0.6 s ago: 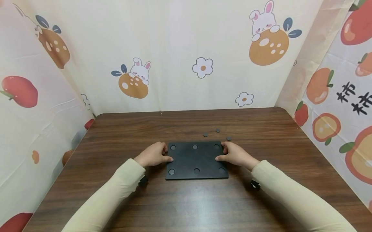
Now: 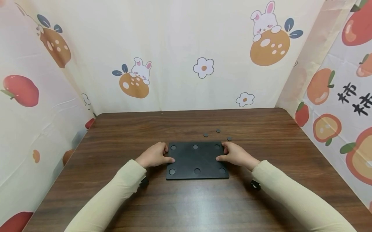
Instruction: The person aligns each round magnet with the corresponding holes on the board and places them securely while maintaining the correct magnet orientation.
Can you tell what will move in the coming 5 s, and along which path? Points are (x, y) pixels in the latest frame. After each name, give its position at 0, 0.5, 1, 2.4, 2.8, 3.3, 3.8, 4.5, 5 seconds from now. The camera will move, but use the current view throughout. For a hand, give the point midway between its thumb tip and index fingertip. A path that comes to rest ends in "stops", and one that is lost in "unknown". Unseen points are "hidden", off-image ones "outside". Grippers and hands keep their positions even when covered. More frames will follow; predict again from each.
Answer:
right hand: (220, 151) (220, 151) (222, 149) (208, 133) (206, 135) (206, 137) stops

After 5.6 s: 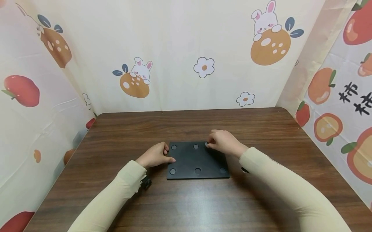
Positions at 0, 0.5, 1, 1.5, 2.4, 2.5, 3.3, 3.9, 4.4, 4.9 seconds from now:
round dark gray magnet: (207, 144) (206, 150) (203, 156) (199, 164) (198, 171) stops
right hand: (208, 147) (208, 152) (204, 159) (200, 166) (198, 174) stops

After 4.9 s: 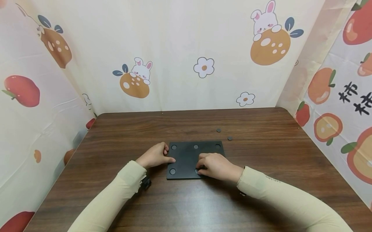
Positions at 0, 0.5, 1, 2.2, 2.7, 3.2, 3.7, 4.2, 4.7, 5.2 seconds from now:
right hand: (197, 173) (198, 169) (204, 151) (227, 134) (229, 134) (231, 136) (231, 139) stops

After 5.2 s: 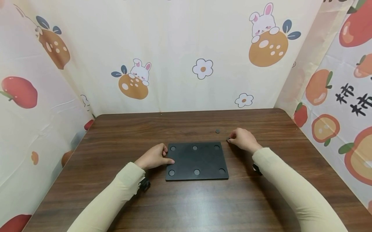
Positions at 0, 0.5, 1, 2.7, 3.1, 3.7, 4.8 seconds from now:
round dark gray magnet: (227, 140) (226, 141) (220, 142) (217, 147) stops
right hand: (231, 140) (228, 141) (222, 143) (218, 148) (218, 149) (217, 144) (219, 130)

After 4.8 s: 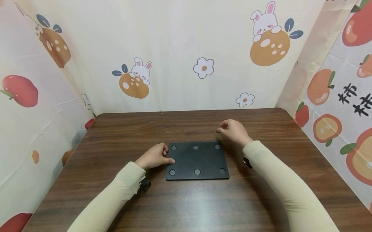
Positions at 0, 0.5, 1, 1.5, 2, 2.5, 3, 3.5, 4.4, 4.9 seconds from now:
round dark gray magnet: (219, 131) (219, 131) (218, 132) (218, 132) (218, 132) (219, 133) (218, 136) (218, 138) (217, 146) (219, 154)
right hand: (219, 129) (220, 129) (219, 130) (219, 131) (219, 131) (220, 134) (219, 135) (219, 138) (218, 148) (220, 156)

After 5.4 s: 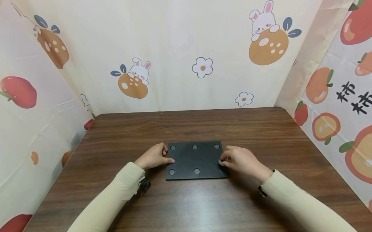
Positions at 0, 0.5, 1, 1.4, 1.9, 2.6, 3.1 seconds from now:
round dark gray magnet: (220, 162) (222, 167) (222, 169) stops
right hand: (222, 165) (224, 169) (224, 172) stops

